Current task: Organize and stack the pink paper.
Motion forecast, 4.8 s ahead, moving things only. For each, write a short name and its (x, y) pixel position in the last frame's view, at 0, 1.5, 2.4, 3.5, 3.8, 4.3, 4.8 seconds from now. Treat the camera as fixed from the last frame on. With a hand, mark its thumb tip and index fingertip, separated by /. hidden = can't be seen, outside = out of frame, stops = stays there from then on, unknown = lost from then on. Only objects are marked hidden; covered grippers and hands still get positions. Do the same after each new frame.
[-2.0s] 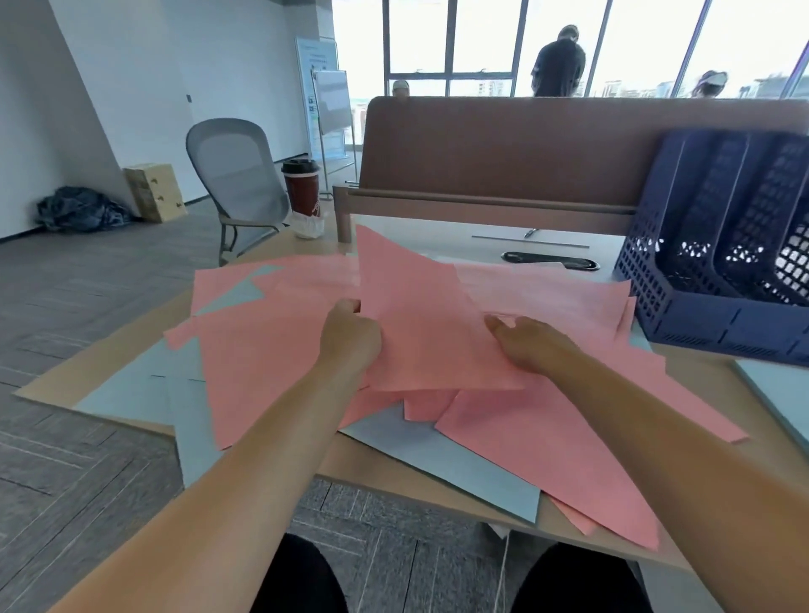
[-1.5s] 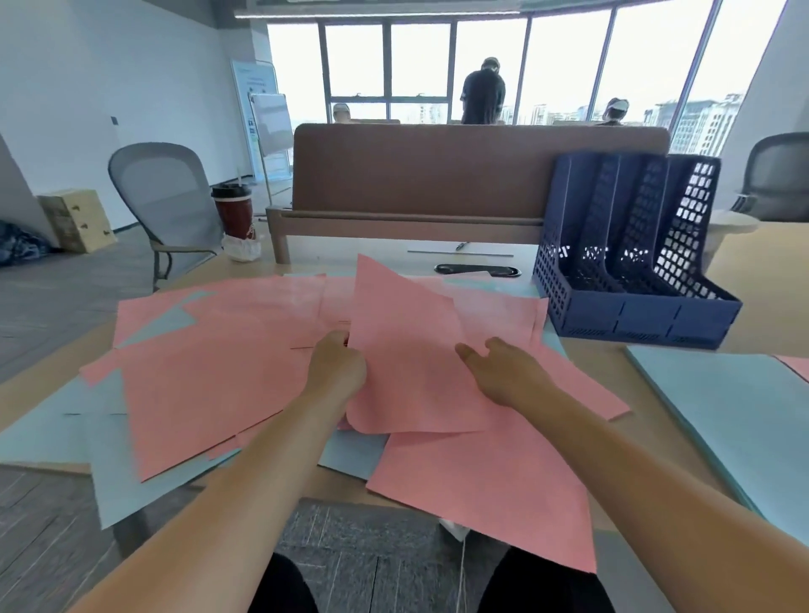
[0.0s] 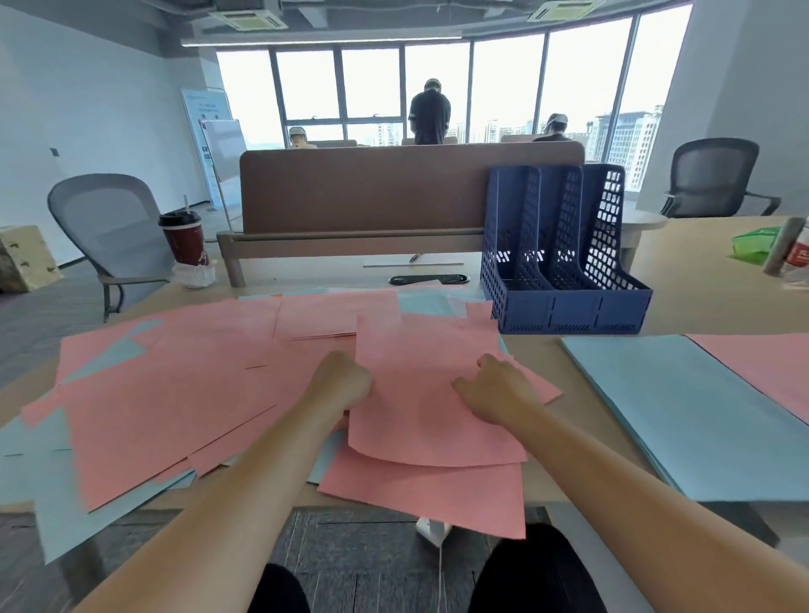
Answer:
stack of pink paper sheets: (427, 392) (443, 397) (449, 376) (346, 391) (342, 403) (307, 360) (166, 396)
left hand: (360, 385)/(363, 386) (387, 383)/(393, 380) (375, 369)/(385, 361) (276, 375)/(288, 381) (299, 397)/(288, 394) (246, 370)/(247, 346) (71, 415)/(81, 407)
right hand: (460, 377)/(481, 368) (520, 376)/(536, 357) (535, 341)/(524, 336) (268, 383)/(306, 398) (330, 374)/(350, 377) (356, 351)/(388, 347) (232, 371)/(242, 371)

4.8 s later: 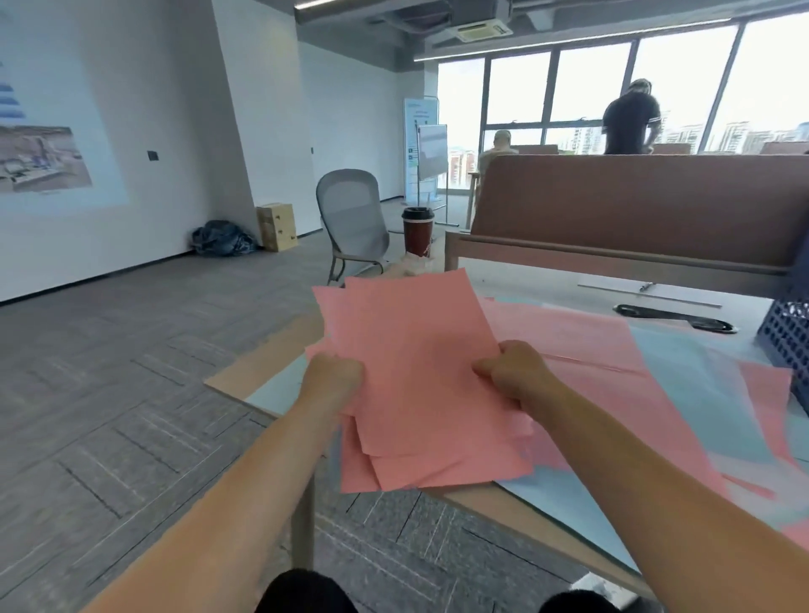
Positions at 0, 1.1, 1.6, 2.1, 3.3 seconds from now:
stack of pink paper sheets: (420, 377) (418, 399) (429, 386) (472, 401) (598, 433)
left hand: (362, 373)/(360, 365) (357, 397)/(356, 387) (370, 380)/(379, 362) (403, 374)/(405, 369) (504, 412)/(512, 410)
right hand: (474, 371)/(478, 372) (461, 373)/(478, 379) (475, 366)/(496, 378) (523, 372)/(527, 379) (730, 442)/(734, 451)

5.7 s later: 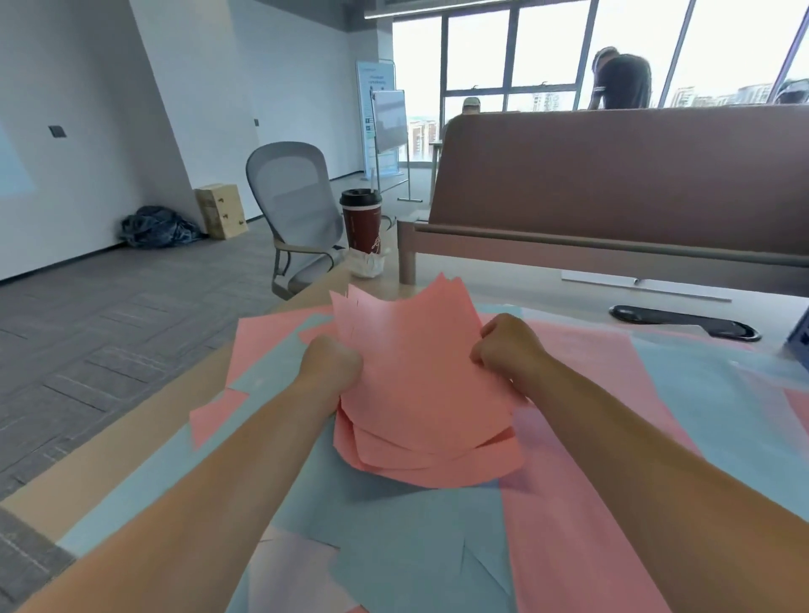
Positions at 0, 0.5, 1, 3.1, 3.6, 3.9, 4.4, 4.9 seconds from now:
stack of pink paper sheets: (421, 377) (495, 403) (536, 417) (593, 552) (577, 536) (603, 494) (626, 548) (646, 560)
right hand: (483, 354)/(481, 352) (532, 373)/(569, 363) (585, 398)/(624, 395) (757, 537)/(749, 544) (780, 519)/(790, 533) outside (755, 507)/(791, 546) (717, 492)/(746, 500)

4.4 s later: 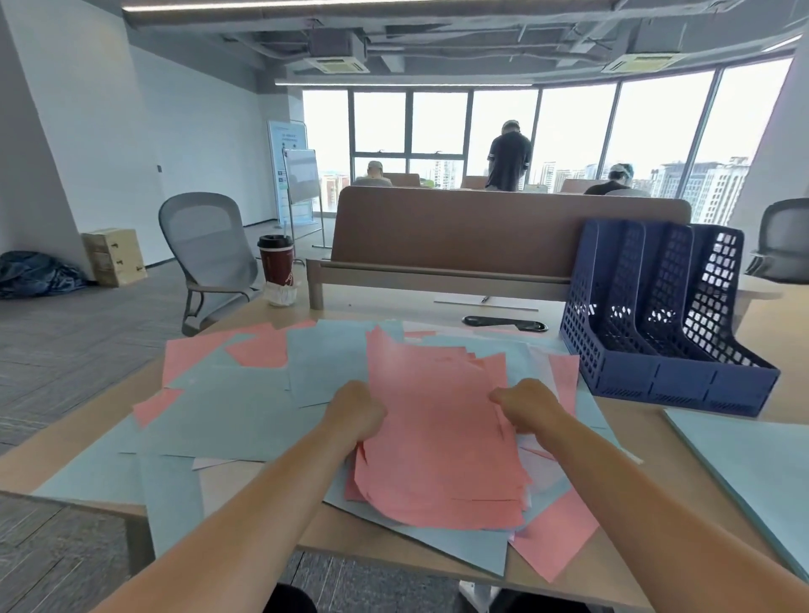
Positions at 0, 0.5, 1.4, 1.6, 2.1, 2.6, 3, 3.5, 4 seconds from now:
stack of pink paper sheets: (437, 430) (448, 435) (426, 329) (426, 315) (435, 318) (443, 321) (443, 323) (441, 321) (456, 322)
left hand: (375, 412)/(372, 416) (374, 408)/(373, 406) (382, 289)/(380, 283) (384, 275)/(381, 274) (396, 322)/(394, 326) (385, 269)/(358, 206) (379, 252)/(385, 210) (410, 339)/(407, 340) (427, 361)/(420, 356)
right hand: (494, 395)/(505, 407) (481, 393)/(496, 396) (461, 325)/(467, 318) (465, 302)/(465, 304) (462, 326)/(463, 335) (491, 268)/(534, 226) (497, 255)/(511, 212) (467, 345)/(468, 352) (489, 366)/(490, 367)

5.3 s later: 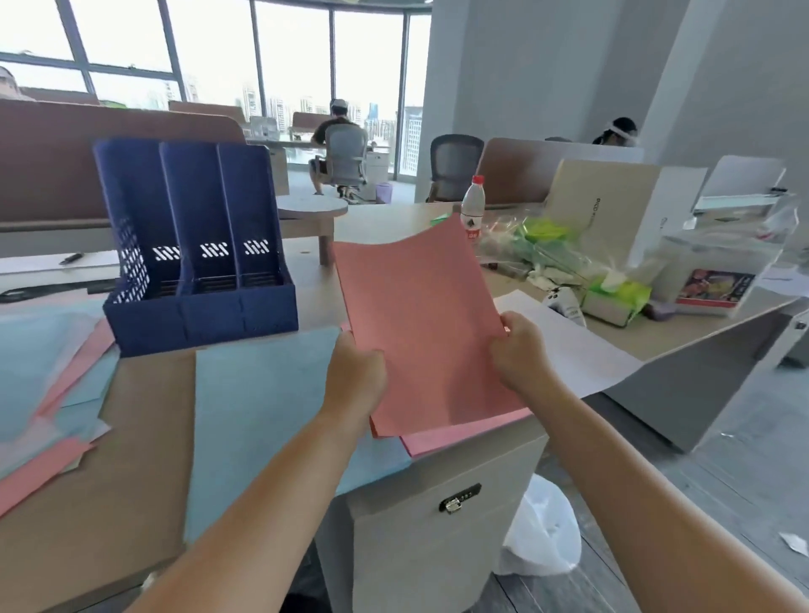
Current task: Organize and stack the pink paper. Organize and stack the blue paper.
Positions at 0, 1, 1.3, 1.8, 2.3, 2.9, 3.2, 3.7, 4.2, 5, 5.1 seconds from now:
stack of pink paper sheets: (427, 331) (446, 374) (446, 380) (446, 380) (446, 380) hidden hidden hidden hidden hidden hidden
bunch of blue paper sheets: (32, 360) (32, 360) (32, 360) (32, 360) (32, 360) outside outside outside outside outside outside
left hand: (374, 358)/(383, 335) (393, 376)/(375, 355) (396, 363)/(391, 346) (177, 378)/(196, 378) outside outside outside outside outside outside outside
right hand: (496, 343)/(483, 334) (495, 352)/(495, 343) (486, 348)/(490, 339) (251, 367)/(254, 370) outside outside outside outside outside outside outside

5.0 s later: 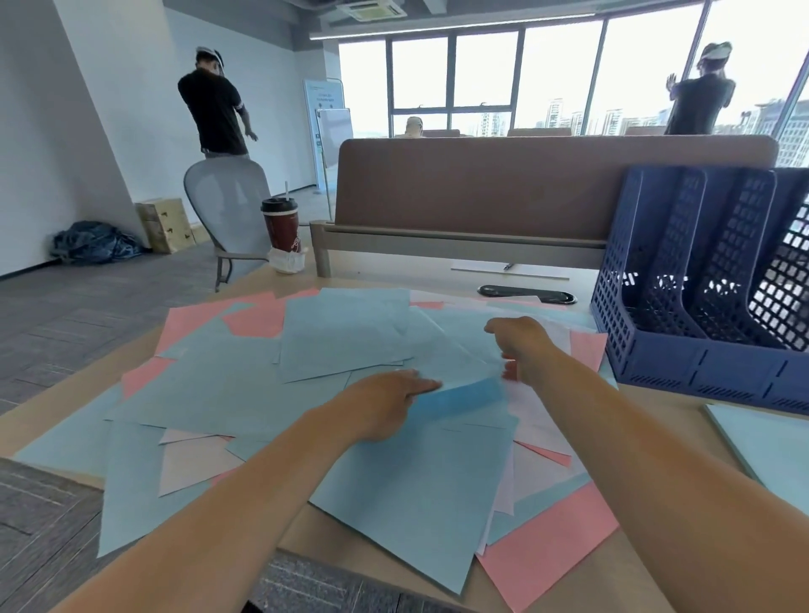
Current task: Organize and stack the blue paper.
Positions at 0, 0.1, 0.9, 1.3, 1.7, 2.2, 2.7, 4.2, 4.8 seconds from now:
bunch of blue paper sheets: (430, 354) (428, 353) (421, 363) (418, 358) (413, 357) (393, 360) (393, 358) (433, 379) (424, 379)
left hand: (409, 387)/(438, 376) (408, 388)/(439, 379) (424, 400)/(423, 387) (419, 401)/(416, 390) (417, 394)/(413, 375) (356, 370)/(337, 365) (384, 381)/(379, 386) (353, 356)/(339, 341) (322, 353)/(325, 348)
right hand: (485, 329)/(493, 335) (484, 333)/(490, 337) (452, 348)/(467, 354) (459, 327)/(464, 330) (463, 370)/(462, 367) (445, 349)/(441, 354) (437, 345)/(439, 351) (477, 360)/(475, 362) (464, 360)/(454, 357)

